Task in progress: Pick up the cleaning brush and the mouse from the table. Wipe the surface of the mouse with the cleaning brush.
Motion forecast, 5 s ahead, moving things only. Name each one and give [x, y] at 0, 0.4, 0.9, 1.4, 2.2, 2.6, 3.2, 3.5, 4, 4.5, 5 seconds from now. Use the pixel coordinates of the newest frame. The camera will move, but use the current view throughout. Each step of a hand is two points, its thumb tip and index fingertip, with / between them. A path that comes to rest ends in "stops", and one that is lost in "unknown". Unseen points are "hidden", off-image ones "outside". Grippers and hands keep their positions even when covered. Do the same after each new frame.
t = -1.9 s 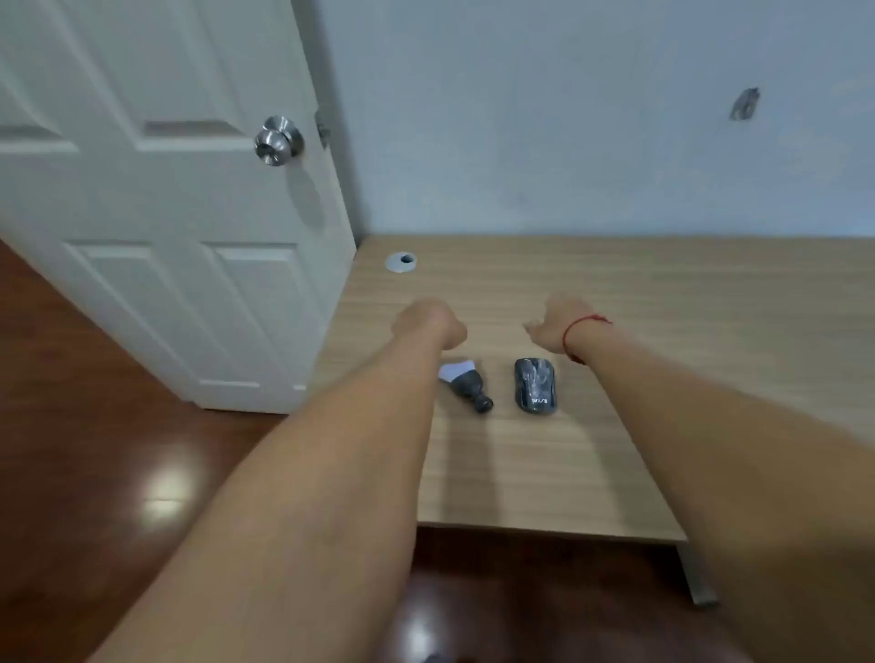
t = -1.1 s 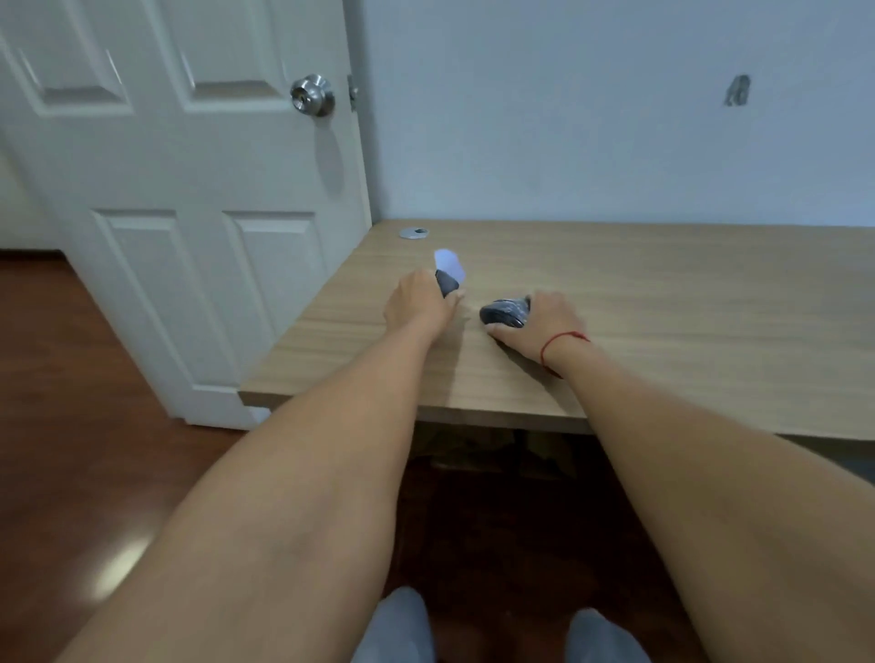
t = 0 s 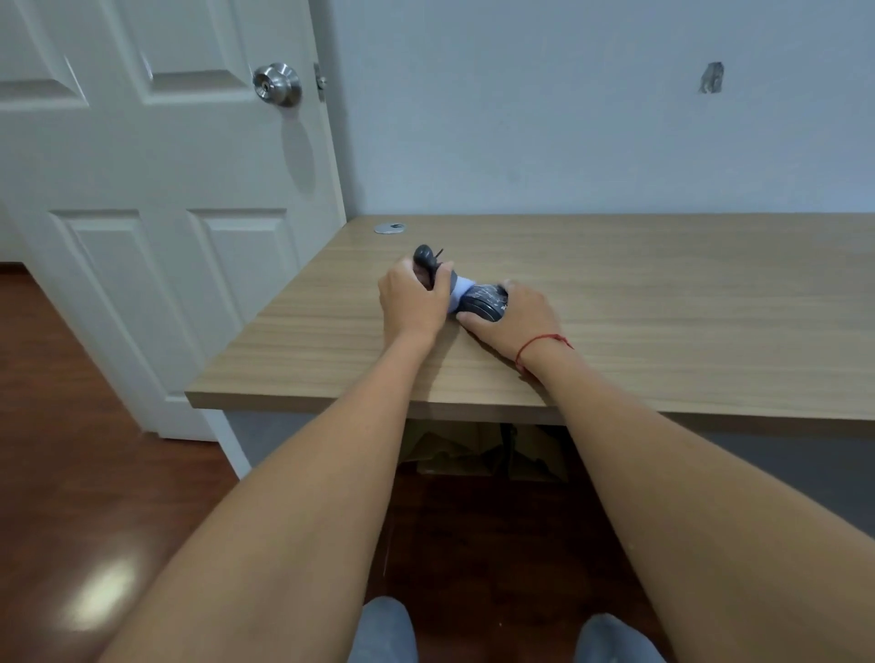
cleaning brush with black handle and white bristles: [440, 276] [450, 276] [442, 278] [443, 277] [469, 277] [467, 268] [443, 277] [462, 267] [441, 274] [458, 275] [452, 278]
left hand: [446, 259]/[431, 280] [456, 259]/[440, 280] [449, 265]/[433, 284] [447, 264]/[432, 280] [472, 261]/[454, 286] [471, 257]/[455, 278] [448, 264]/[432, 276] [466, 258]/[451, 274] [445, 269]/[429, 275] [462, 262]/[446, 276] [459, 266]/[445, 286]
right hand: [459, 314]/[487, 305] [467, 314]/[490, 306] [465, 316]/[491, 305] [464, 318]/[489, 301] [461, 319]/[486, 308] [465, 321]/[486, 304] [467, 323]/[483, 277] [472, 322]/[490, 275] [472, 323]/[489, 275] [464, 320]/[488, 296] [470, 315]/[515, 277]

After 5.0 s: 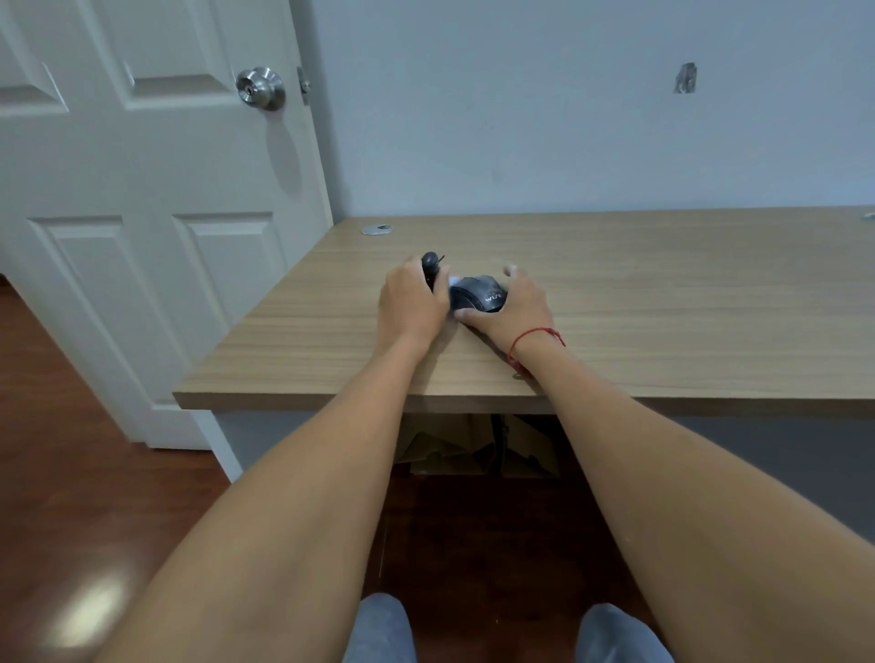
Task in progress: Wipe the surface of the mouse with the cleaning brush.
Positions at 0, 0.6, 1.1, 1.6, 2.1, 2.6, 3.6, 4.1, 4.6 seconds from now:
cleaning brush with black handle and white bristles: [437, 273] [438, 277] [447, 283] [461, 269] [483, 275] [450, 279] [468, 269] [434, 276] [430, 265]
dark computer mouse: [479, 294] [478, 295] [486, 294] [486, 293] [500, 290] [489, 284] [494, 288] [475, 288] [472, 289]
left hand: [445, 262]/[431, 283] [447, 266]/[433, 288] [451, 269]/[430, 301] [463, 256]/[443, 282] [485, 268]/[460, 289] [456, 269]/[441, 285] [472, 256]/[454, 278] [439, 267]/[424, 281] [434, 253]/[423, 276]
right hand: [456, 310]/[500, 272] [458, 309]/[480, 302] [484, 278]/[485, 296] [459, 298]/[485, 301] [487, 302]/[501, 286] [469, 309]/[495, 278] [469, 308]/[482, 273] [467, 310]/[484, 280] [458, 309]/[477, 276]

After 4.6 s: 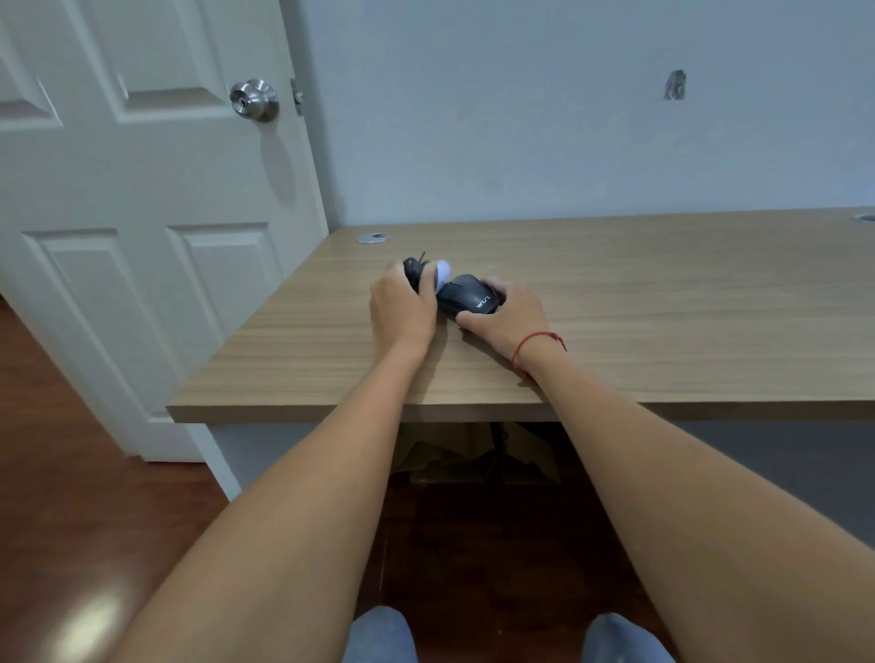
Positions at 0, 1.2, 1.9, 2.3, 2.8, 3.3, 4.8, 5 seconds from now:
cleaning brush with black handle and white bristles: [425, 273] [455, 288] [439, 277] [468, 284] [425, 281] [430, 271] [450, 275] [461, 286]
dark computer mouse: [468, 297] [485, 301] [474, 291] [493, 297] [469, 294] [467, 293] [480, 294] [491, 297]
left hand: [429, 261]/[419, 284] [455, 272]/[438, 293] [442, 263]/[429, 281] [470, 268]/[443, 293] [425, 261]/[413, 285] [431, 253]/[419, 277] [449, 256]/[432, 287] [457, 260]/[430, 295]
right hand: [454, 317]/[473, 283] [463, 306]/[485, 310] [462, 324]/[477, 273] [458, 318]/[474, 301] [454, 320]/[472, 281] [465, 327]/[470, 280] [463, 314]/[480, 286] [466, 315]/[482, 286]

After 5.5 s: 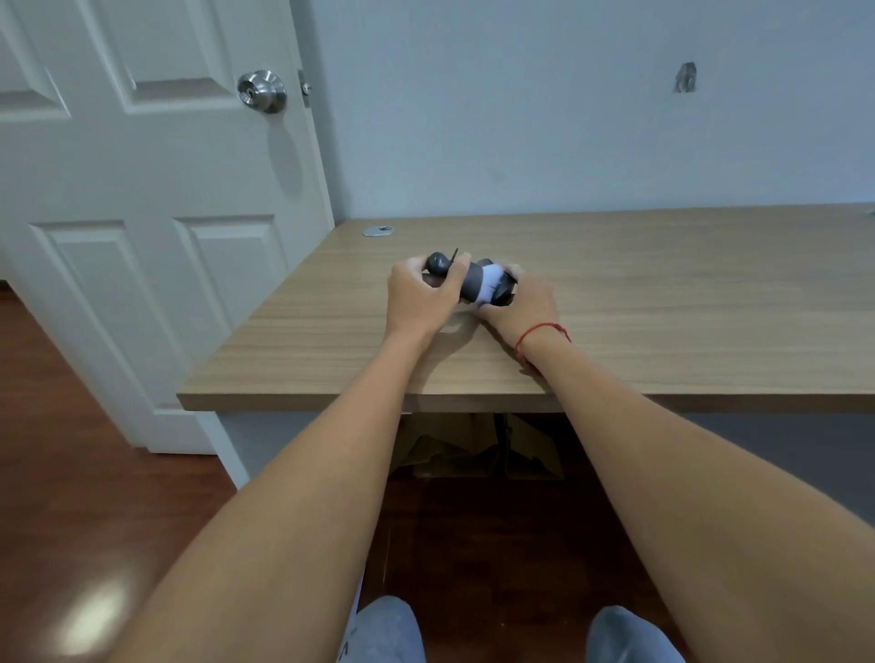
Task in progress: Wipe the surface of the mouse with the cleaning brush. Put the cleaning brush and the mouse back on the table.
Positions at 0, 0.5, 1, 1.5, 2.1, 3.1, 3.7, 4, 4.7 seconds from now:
cleaning brush with black handle and white bristles: [469, 278] [466, 274] [446, 255] [450, 259] [470, 270] [444, 266] [472, 277] [460, 279] [438, 269]
dark computer mouse: [500, 286] [497, 284] [472, 287] [477, 284] [498, 278] [491, 275] [515, 271] [502, 273] [482, 285]
left hand: [466, 253]/[446, 286] [464, 253]/[447, 287] [446, 239]/[434, 271] [451, 245]/[437, 274] [474, 251]/[455, 284] [439, 247]/[431, 277] [470, 253]/[452, 287] [459, 260]/[446, 291] [437, 259]/[431, 287]
right hand: [480, 306]/[492, 277] [473, 309]/[489, 277] [472, 316]/[475, 266] [466, 302]/[477, 260] [489, 292]/[491, 253] [491, 267]/[509, 258] [489, 272]/[497, 271] [483, 275]/[490, 270] [474, 287]/[476, 279]

